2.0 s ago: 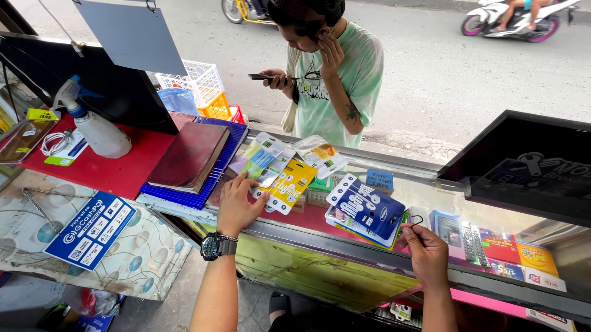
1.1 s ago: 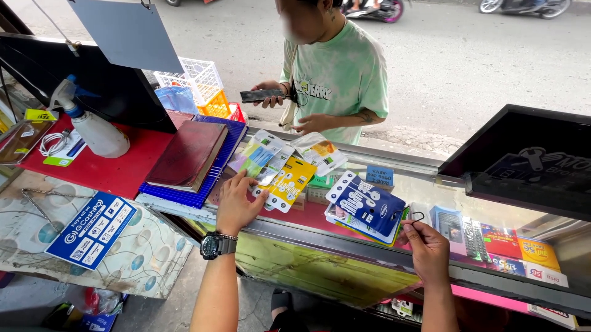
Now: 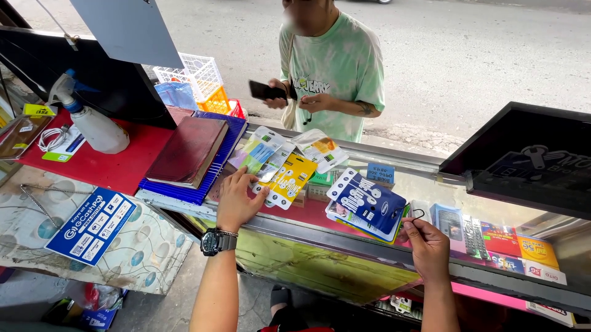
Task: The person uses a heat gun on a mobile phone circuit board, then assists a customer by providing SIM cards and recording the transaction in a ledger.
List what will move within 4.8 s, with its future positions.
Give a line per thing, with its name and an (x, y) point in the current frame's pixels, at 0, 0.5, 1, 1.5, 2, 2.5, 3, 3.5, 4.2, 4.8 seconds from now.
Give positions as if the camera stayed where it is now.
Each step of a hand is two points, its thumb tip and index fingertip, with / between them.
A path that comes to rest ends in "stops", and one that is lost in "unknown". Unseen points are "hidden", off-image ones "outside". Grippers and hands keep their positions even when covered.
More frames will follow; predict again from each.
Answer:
bundle of blue and green packs on a hook: (368, 204) (368, 205) (368, 204) (369, 205) (368, 203) (367, 209) (367, 209) (366, 208) (370, 210) (395, 216)
yellow earphone pack: (291, 179) (291, 179) (291, 179) (291, 179) (291, 179) (289, 179) (298, 182) (296, 195) (331, 190) (382, 220)
left hand: (266, 189)/(258, 181) (266, 189)/(258, 181) (270, 190)/(259, 181) (271, 192)/(259, 180) (269, 191)/(258, 185) (277, 192)/(266, 178) (307, 204)/(287, 185) (306, 216)/(302, 185) (329, 221)/(328, 183) (369, 243)/(389, 210)

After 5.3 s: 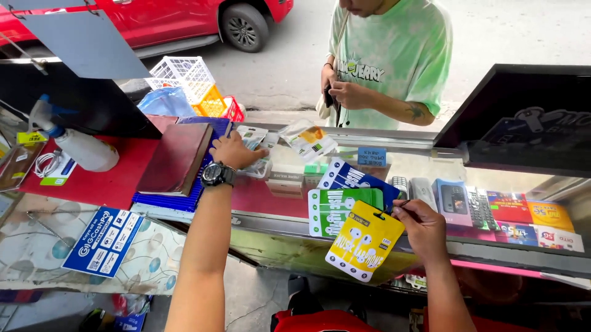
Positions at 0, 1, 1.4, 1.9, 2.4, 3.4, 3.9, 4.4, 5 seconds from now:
bundle of blue and green packs on a hook: (354, 196) (361, 192) (386, 208) (386, 219) (386, 242) outside hidden hidden hidden
yellow earphone pack: (366, 241) (357, 242) (336, 251) (346, 256) (366, 264) outside hidden hidden hidden
white packs with blue-green print: (251, 145) (312, 190) (355, 217) (356, 218) (357, 224) hidden hidden hidden hidden
purple banknote: hidden (336, 156) (336, 156) (336, 156) (336, 156) (336, 156) (336, 156) (336, 156) (394, 258)
left hand: (270, 149)/(235, 140) (302, 215)/(304, 175) (335, 241)/(348, 201) (330, 240)/(353, 202) (328, 245)/(355, 207) (335, 205)/(327, 184) (337, 207)/(332, 182) (330, 197)/(323, 181) (381, 263)/(397, 259)
right hand: (395, 210)/(392, 205) (390, 211)/(390, 210) (387, 219)/(384, 216) (393, 218)/(388, 217) (390, 221)/(386, 218) outside unknown

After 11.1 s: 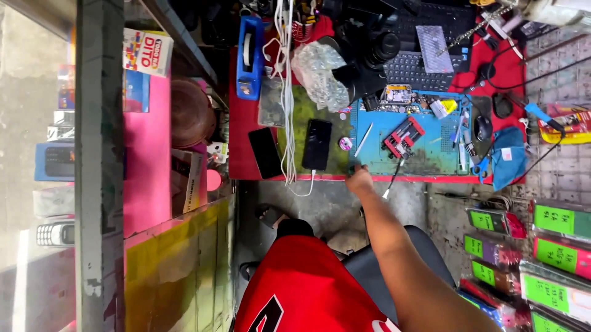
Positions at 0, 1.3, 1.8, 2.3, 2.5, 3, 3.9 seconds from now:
white ballpoint pen: (363, 140) hidden hidden hidden (279, 180) outside outside

